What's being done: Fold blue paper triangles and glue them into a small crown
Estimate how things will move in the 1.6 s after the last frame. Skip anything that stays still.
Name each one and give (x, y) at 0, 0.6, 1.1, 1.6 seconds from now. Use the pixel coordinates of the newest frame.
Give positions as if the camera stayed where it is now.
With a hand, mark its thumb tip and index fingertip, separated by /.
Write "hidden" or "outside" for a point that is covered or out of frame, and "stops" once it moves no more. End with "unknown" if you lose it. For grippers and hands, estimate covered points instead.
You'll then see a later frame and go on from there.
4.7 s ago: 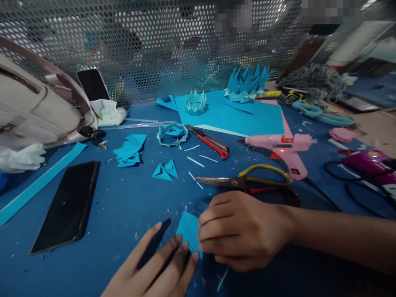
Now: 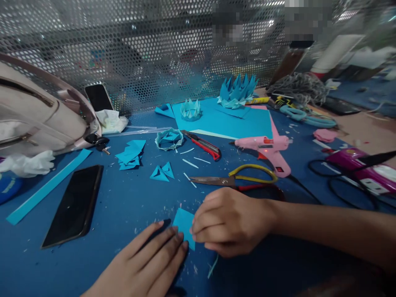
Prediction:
small folded blue paper: (184, 224) (194, 234) (197, 232) (196, 239)
left hand: (180, 279)/(189, 248) (180, 250)/(190, 241) (185, 214)/(190, 210) (183, 222)/(182, 229)
right hand: (205, 248)/(197, 243) (193, 214)/(182, 211) (194, 220)/(194, 216) (198, 221)/(196, 226)

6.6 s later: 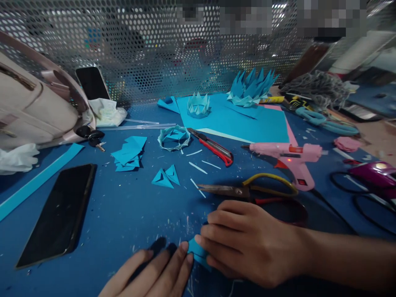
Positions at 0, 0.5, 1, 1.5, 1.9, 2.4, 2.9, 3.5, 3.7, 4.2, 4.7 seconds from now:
small folded blue paper: (199, 252) (202, 250) (203, 249) (207, 250) (206, 253) (200, 252) (196, 241) (196, 240) (197, 239) (199, 233) (199, 230)
right hand: (204, 253)/(200, 241) (210, 244)/(212, 243) (210, 243)/(214, 246) (210, 246)/(219, 243) (215, 246)/(205, 241) (210, 279)/(208, 254) (205, 244)/(205, 241) (204, 237)/(204, 239) (203, 236)/(201, 237) (211, 255)/(204, 254) (218, 257)/(221, 249)

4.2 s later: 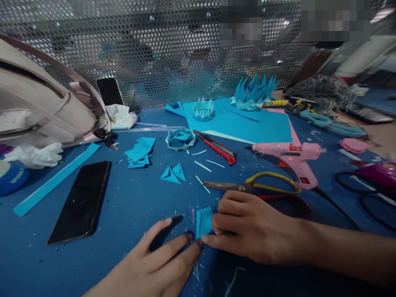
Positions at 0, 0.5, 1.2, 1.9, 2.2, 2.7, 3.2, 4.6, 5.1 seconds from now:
small folded blue paper: (204, 223) (204, 221) (211, 234) (208, 231) (208, 231) (210, 235) (211, 237) (208, 228) (206, 230)
left hand: (190, 275)/(202, 258) (193, 283)/(209, 264) (186, 287)/(230, 270) (214, 293)/(222, 256) (211, 291)/(217, 255) outside/(217, 258) (208, 276)/(208, 243) (198, 263)/(205, 242) (200, 272)/(209, 252)
right hand: (215, 240)/(209, 241) (222, 245)/(224, 239) (215, 228)/(211, 227) (209, 226)/(195, 214) (209, 224)/(197, 216) (205, 223)/(195, 223) (207, 226)/(204, 232) (214, 225)/(219, 228) (210, 246)/(197, 230)

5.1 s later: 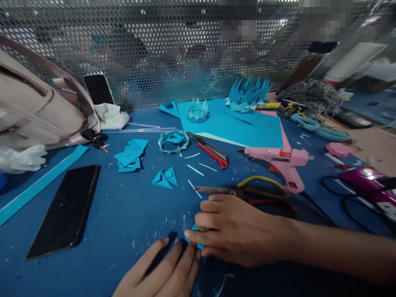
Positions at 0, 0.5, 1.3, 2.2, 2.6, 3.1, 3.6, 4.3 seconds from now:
small folded blue paper: (196, 237) (198, 238) (201, 241) (201, 244) (199, 247) (201, 253) (199, 250) (199, 251)
left hand: (188, 282)/(198, 259) (188, 281)/(198, 257) (185, 279)/(203, 256) (187, 251)/(196, 248) (181, 259)/(195, 251) (187, 270)/(198, 252) (192, 239)/(197, 238) (192, 236)/(190, 240)
right hand: (199, 254)/(187, 237) (208, 231)/(202, 225) (203, 233)/(195, 231) (207, 240)/(206, 235) (209, 243)/(208, 240) (208, 241)/(203, 241) (201, 245)/(201, 235) (200, 250)/(201, 237)

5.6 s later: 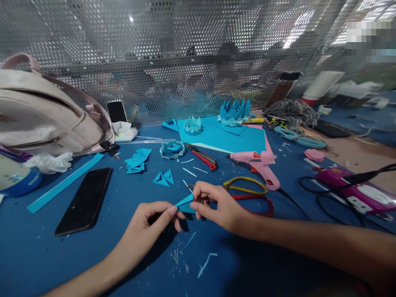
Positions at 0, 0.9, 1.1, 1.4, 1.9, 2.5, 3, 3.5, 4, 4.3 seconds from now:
small folded blue paper: (187, 205) (150, 174) (146, 177) stops
small blue paper square: (142, 155) (142, 155) (142, 155) (143, 156) (182, 205) (188, 222) (192, 227) (190, 228) (188, 228) (185, 226)
left hand: (179, 205)/(182, 228) (144, 170)/(141, 183) (135, 162)/(134, 165) (145, 154)/(145, 147) (161, 206)/(169, 203) (174, 210)/(178, 195) (182, 234)/(192, 223) (183, 238)/(183, 234) (180, 239)/(184, 231) (178, 239)/(184, 232)
right hand: (185, 209)/(197, 204) (192, 200)/(188, 205) (192, 201)/(187, 206) (193, 206)/(188, 211) (192, 199)/(184, 187) (187, 209)/(176, 200) (187, 217)/(185, 202) (189, 235)/(188, 231) (189, 246)/(190, 232) (189, 245)/(192, 238)

